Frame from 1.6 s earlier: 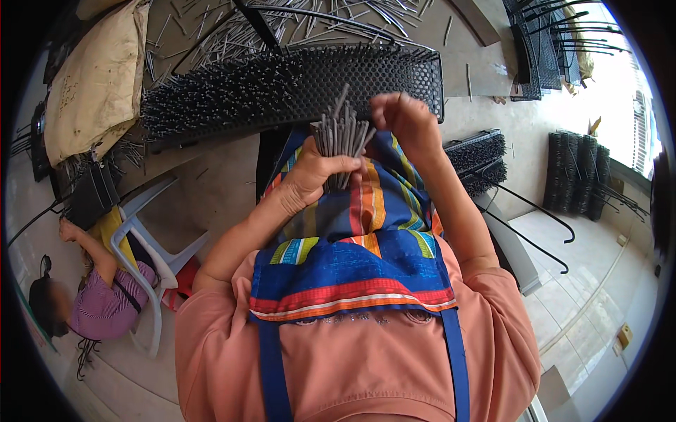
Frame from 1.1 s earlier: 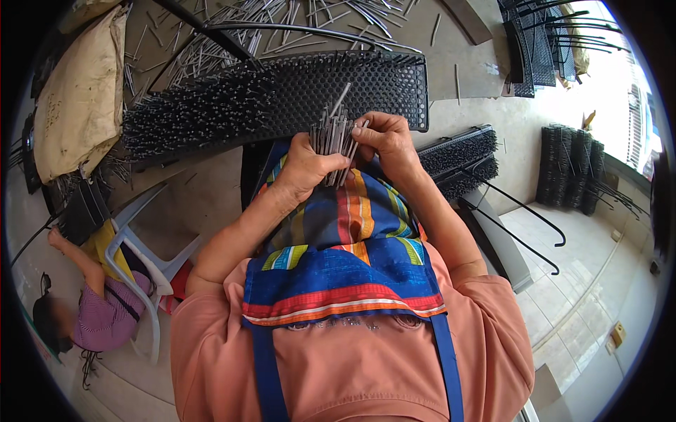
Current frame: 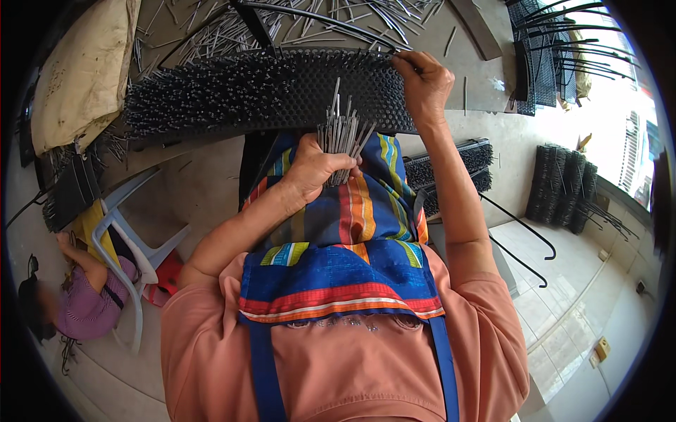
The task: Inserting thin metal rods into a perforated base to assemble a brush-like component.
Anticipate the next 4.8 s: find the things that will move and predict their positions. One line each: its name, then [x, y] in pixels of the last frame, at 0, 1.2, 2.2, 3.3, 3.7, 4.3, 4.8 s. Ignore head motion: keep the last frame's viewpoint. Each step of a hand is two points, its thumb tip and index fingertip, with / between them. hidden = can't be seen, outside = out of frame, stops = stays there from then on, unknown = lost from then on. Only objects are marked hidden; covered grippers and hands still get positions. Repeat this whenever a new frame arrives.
bundle of thin metal rods: [340, 139] [305, 133] [305, 134] [304, 133] [304, 131] [305, 135] [312, 133]
left hand: [353, 161]/[358, 151] [324, 148]/[323, 134] [327, 149]/[327, 137] [325, 145]/[327, 140] [325, 144]/[326, 135] [325, 146]/[327, 139] [330, 149]/[333, 140]
right hand: [397, 59]/[400, 54] [326, 50]/[328, 44] [348, 90]/[349, 91] [321, 57]/[325, 51] [329, 94]/[331, 91] [353, 109]/[355, 110] [353, 60]/[353, 55]

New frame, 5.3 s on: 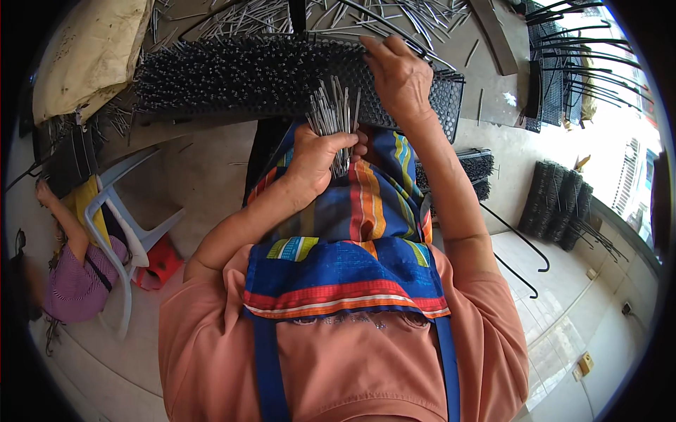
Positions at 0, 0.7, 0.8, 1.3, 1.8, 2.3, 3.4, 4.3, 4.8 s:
bundle of thin metal rods: [334, 120] [336, 129] [340, 131] [339, 127] [340, 125] [336, 124] [344, 129] [321, 130] [325, 131]
left hand: [355, 138]/[359, 130] [354, 143]/[356, 136] [356, 146]/[358, 139] [356, 142]/[361, 134] [358, 140]/[360, 130] [361, 134]/[364, 127] [357, 148]/[363, 138] [340, 142]/[342, 130] [344, 144]/[346, 135]
right hand: [370, 55]/[369, 43] [414, 68]/[418, 65] [408, 61]/[412, 59] [390, 58]/[394, 51] [398, 67]/[402, 62] [390, 104]/[390, 104] [403, 66]/[407, 60] [370, 55]/[376, 50] [364, 57]/[368, 51]

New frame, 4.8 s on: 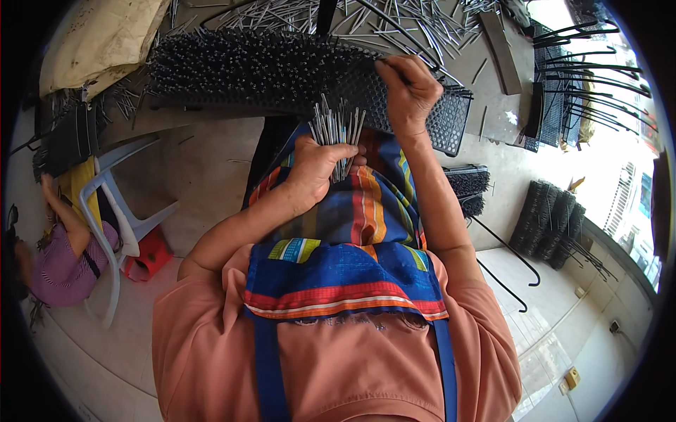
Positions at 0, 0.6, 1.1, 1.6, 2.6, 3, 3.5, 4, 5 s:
bundle of thin metal rods: [337, 133] [337, 132] [333, 132] [340, 134] [350, 147] [368, 145] [379, 149] [390, 128] [389, 126]
left hand: [355, 147]/[357, 139] [355, 145]/[359, 140] [357, 143]/[361, 134] [356, 145]/[359, 140] [365, 161]/[371, 153] [380, 162]/[386, 156] [387, 164]/[392, 161] [403, 144]/[405, 145] [403, 138]/[407, 133]
right hand: [382, 65]/[387, 60] [369, 60]/[373, 52] [390, 105]/[390, 108] [391, 71]/[394, 62] [377, 130]/[376, 131] [392, 130]/[392, 132] [470, 95]/[472, 94] [450, 86]/[455, 85] [471, 102]/[470, 102]

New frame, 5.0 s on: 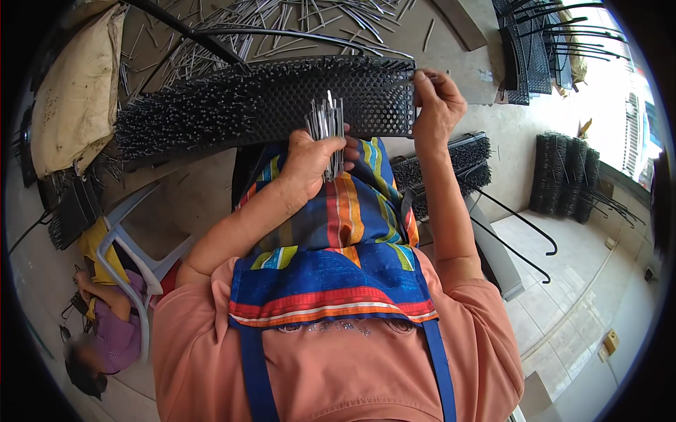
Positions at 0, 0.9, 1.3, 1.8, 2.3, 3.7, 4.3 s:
bundle of thin metal rods: [327, 130] [335, 126] [344, 127] [332, 132] [329, 132] [339, 130] [345, 133]
thin metal rod: hidden hidden hidden [394, 109] [362, 141] hidden hidden
left hand: [345, 138]/[349, 131] [351, 139]/[353, 136] [365, 140]/[368, 131] [352, 141]/[354, 134] [352, 138]/[354, 135] [355, 142]/[358, 135] [364, 143]/[366, 135]
right hand: [410, 74]/[410, 75] [398, 62]/[402, 57] [369, 118]/[372, 119] [404, 92]/[406, 87] [375, 119]/[376, 123] [411, 66]/[413, 57] [380, 114]/[379, 109]

